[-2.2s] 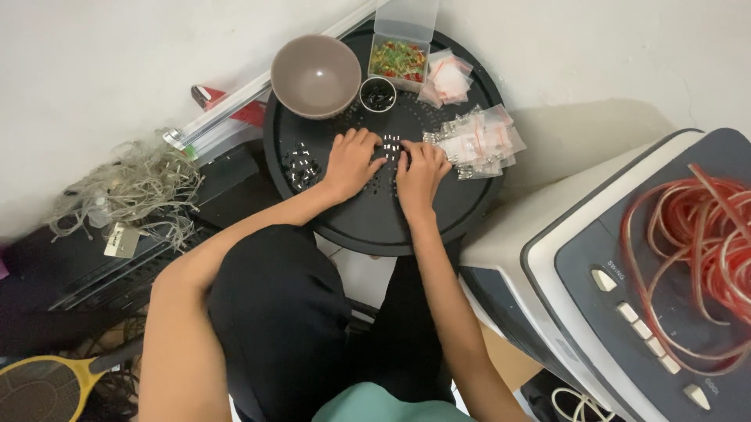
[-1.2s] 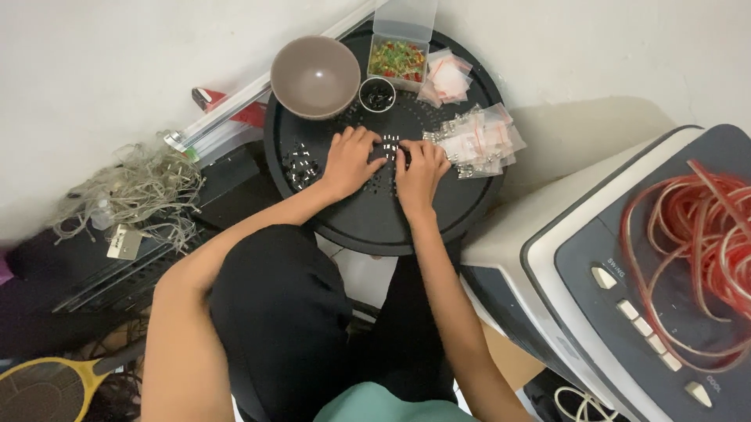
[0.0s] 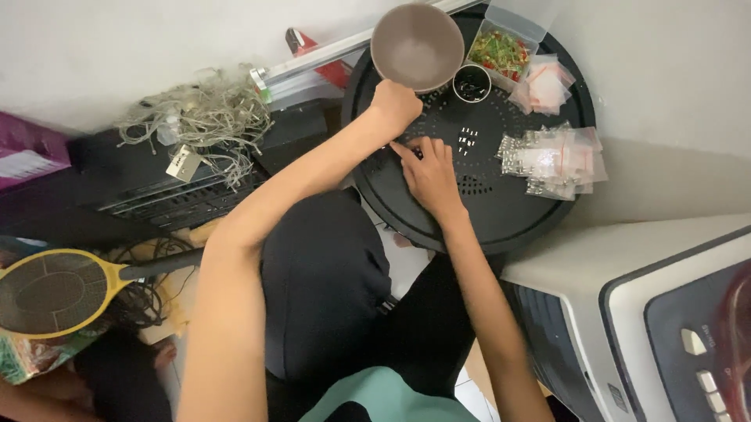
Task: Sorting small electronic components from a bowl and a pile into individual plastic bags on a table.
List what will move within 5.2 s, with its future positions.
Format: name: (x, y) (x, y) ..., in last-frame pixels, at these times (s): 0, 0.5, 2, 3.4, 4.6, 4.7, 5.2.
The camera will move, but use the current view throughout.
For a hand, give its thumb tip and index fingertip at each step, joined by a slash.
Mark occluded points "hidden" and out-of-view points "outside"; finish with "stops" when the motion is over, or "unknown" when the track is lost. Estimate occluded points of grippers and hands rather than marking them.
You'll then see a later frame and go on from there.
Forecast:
left hand: (393, 110)/(396, 116) (382, 113)/(386, 120) (445, 143)/(437, 148) (447, 139)/(443, 147) (454, 144)/(450, 146) stops
right hand: (405, 159)/(395, 149) (411, 155)/(410, 152) (482, 148)/(485, 150) (472, 155)/(476, 156) stops

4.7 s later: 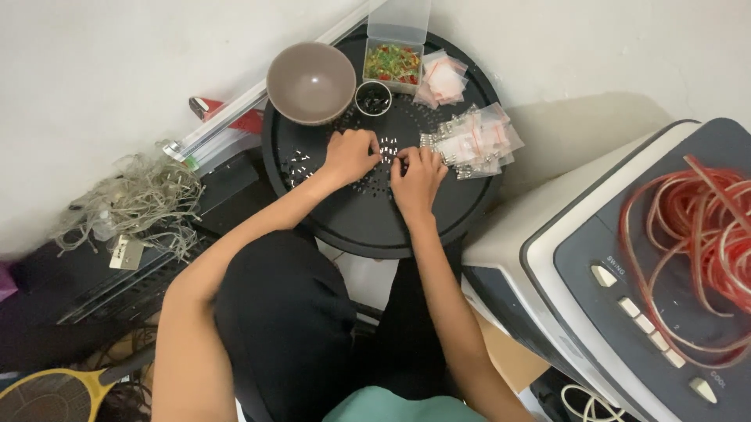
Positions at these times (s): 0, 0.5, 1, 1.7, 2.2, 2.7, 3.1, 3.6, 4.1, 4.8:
left hand: (377, 154)/(376, 156) (379, 157)/(377, 154) (375, 149)/(375, 137) (376, 152)/(381, 140) (376, 151)/(380, 136) (373, 152)/(377, 137) (358, 159)/(363, 150) (320, 159)/(323, 148) (323, 150)/(325, 150) (350, 158)/(345, 158)
right hand: (398, 161)/(401, 162) (398, 160)/(400, 159) (406, 158)/(401, 145) (403, 158)/(397, 144) (401, 158)/(398, 145) (404, 158)/(401, 142) (393, 159)/(390, 151) (336, 189)/(314, 187) (331, 190)/(325, 193) (375, 158)/(374, 159)

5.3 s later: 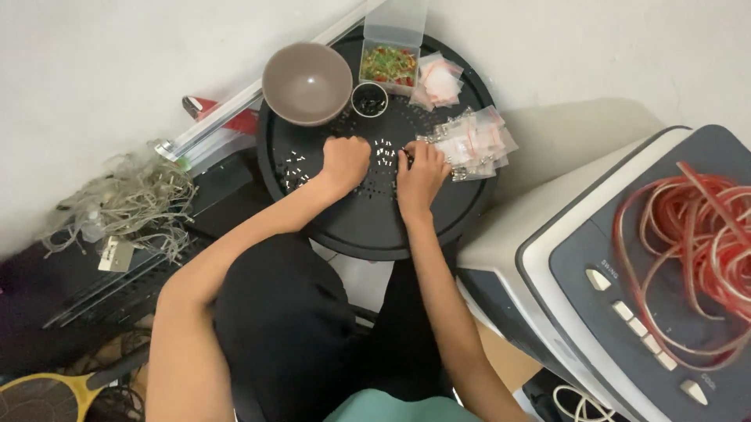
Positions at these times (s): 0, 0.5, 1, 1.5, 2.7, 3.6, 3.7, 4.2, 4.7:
small clear zip bag: hidden hidden hidden hidden hidden hidden hidden (444, 90) (414, 104)
left hand: (360, 155)/(356, 160) (360, 156)/(355, 163) (370, 151)/(363, 151) (366, 149)/(362, 155) (370, 144)/(365, 136) (413, 106)/(433, 91) (415, 108)/(433, 90) (428, 99)/(440, 92) (401, 106)/(412, 91)
right hand: (400, 154)/(408, 151) (401, 155)/(403, 154) (401, 157)/(400, 153) (400, 157)/(398, 154) (401, 157)/(404, 146) (477, 97)/(452, 94) (473, 93)/(455, 93) (456, 105)/(468, 93) (418, 140)/(437, 120)

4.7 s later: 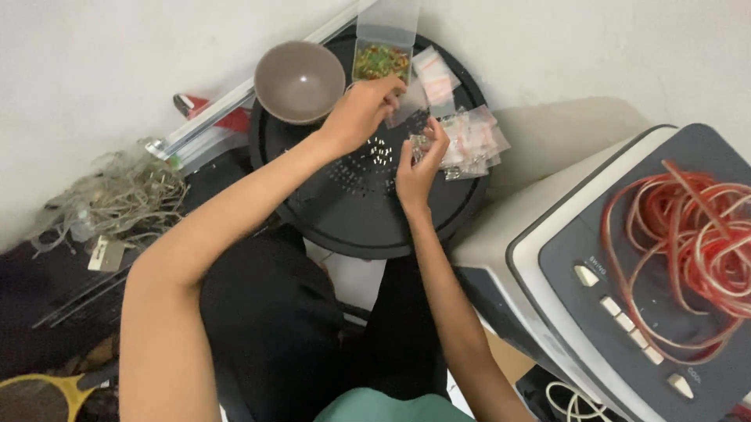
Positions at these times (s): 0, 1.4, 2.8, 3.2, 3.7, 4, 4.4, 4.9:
small clear zip bag: (406, 103) (383, 143) (383, 138) (381, 141) (363, 122) (358, 123) (358, 128) (372, 156)
left hand: (394, 105)/(405, 90) (371, 150)/(387, 123) (376, 148)/(385, 120) (383, 151)/(384, 125) (358, 105)/(371, 106) (350, 108)/(364, 106) (354, 110)/(371, 112) (383, 155)/(383, 150)
right hand: (410, 139)/(429, 119) (387, 147)/(398, 143) (389, 146)/(383, 141) (387, 147)/(382, 142) (392, 154)/(392, 151) (393, 153)/(390, 152) (394, 157)/(395, 151) (398, 141)/(402, 140)

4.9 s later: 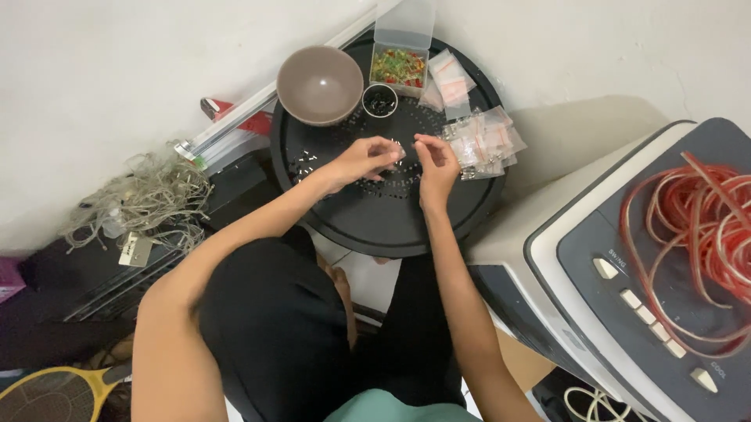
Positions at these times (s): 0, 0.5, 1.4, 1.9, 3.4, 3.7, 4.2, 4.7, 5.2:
small clear zip bag: (390, 156) (388, 154) (369, 138) (378, 146) (372, 133) (372, 132) (374, 140) (379, 149) (374, 144)
left hand: (401, 154)/(400, 150) (394, 142)/(402, 147) (368, 115)/(385, 119) (380, 125)/(397, 131) (367, 114)/(386, 115) (366, 114)/(387, 115) (380, 125)/(387, 123) (390, 140)/(392, 136) (379, 127)/(389, 130)
right hand: (415, 141)/(419, 140) (418, 139)/(413, 135) (394, 150)/(391, 148) (408, 124)/(402, 116) (402, 141)/(405, 141) (403, 139)/(406, 141) (408, 132)/(406, 131) (402, 131)/(401, 126) (408, 135)/(408, 122)

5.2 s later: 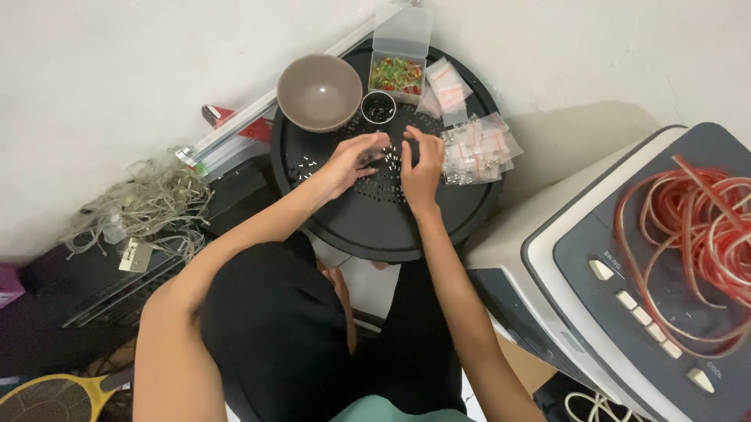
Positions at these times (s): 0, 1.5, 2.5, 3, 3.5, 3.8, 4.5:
left hand: (378, 134)/(388, 136) (370, 131)/(385, 133) (387, 148)/(397, 145) (378, 134)/(392, 140) stops
right hand: (407, 141)/(406, 128) (396, 152)/(403, 153) (398, 138)/(397, 140) (406, 140)/(401, 142) (399, 149)/(395, 150) (397, 151)/(395, 152) (404, 142)/(403, 144)

